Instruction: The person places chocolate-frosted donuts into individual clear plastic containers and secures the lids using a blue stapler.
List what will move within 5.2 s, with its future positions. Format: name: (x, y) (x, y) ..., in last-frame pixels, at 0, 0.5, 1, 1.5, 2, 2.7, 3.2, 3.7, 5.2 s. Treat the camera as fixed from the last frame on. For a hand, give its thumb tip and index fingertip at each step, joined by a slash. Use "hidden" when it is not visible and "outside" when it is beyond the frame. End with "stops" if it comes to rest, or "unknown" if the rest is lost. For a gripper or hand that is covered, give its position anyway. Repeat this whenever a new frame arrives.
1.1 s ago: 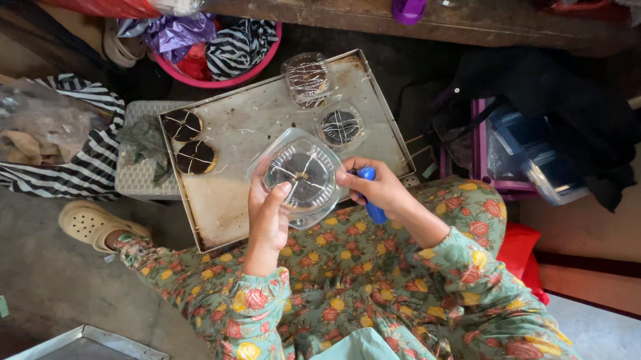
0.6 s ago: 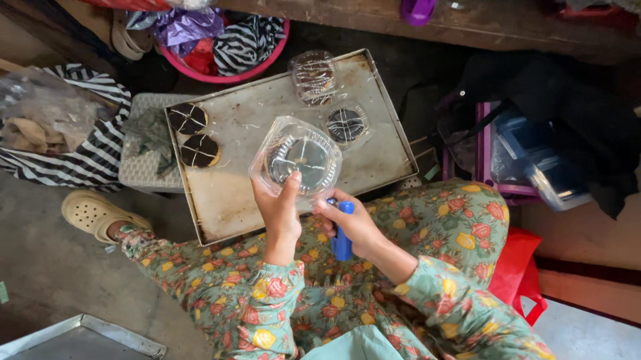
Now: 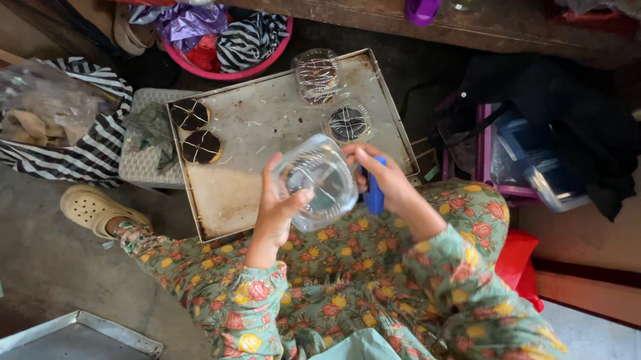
clear plastic container with chocolate donut: (314, 182) (307, 168) (294, 163) (291, 162) (294, 163) (307, 181) (308, 189) (329, 205) (314, 201)
blue stapler: (374, 185) (356, 185) (354, 195) (350, 197) (349, 197) (366, 172) (359, 185) (368, 171) (358, 205)
left hand: (315, 196)/(284, 160) (299, 185)/(280, 171) (296, 173)/(264, 159) (302, 172)/(264, 157) (306, 176)/(267, 154) (306, 193)/(283, 163) (308, 197)/(284, 172) (301, 186)/(304, 175) (310, 208)/(291, 187)
right hand: (358, 156)/(346, 159) (345, 153)/(346, 158) (358, 170)/(342, 191) (347, 173)/(342, 195) (339, 180)/(335, 186) (356, 164)/(346, 165) (352, 189)/(346, 187) (340, 175)/(342, 159) (349, 205)/(348, 211)

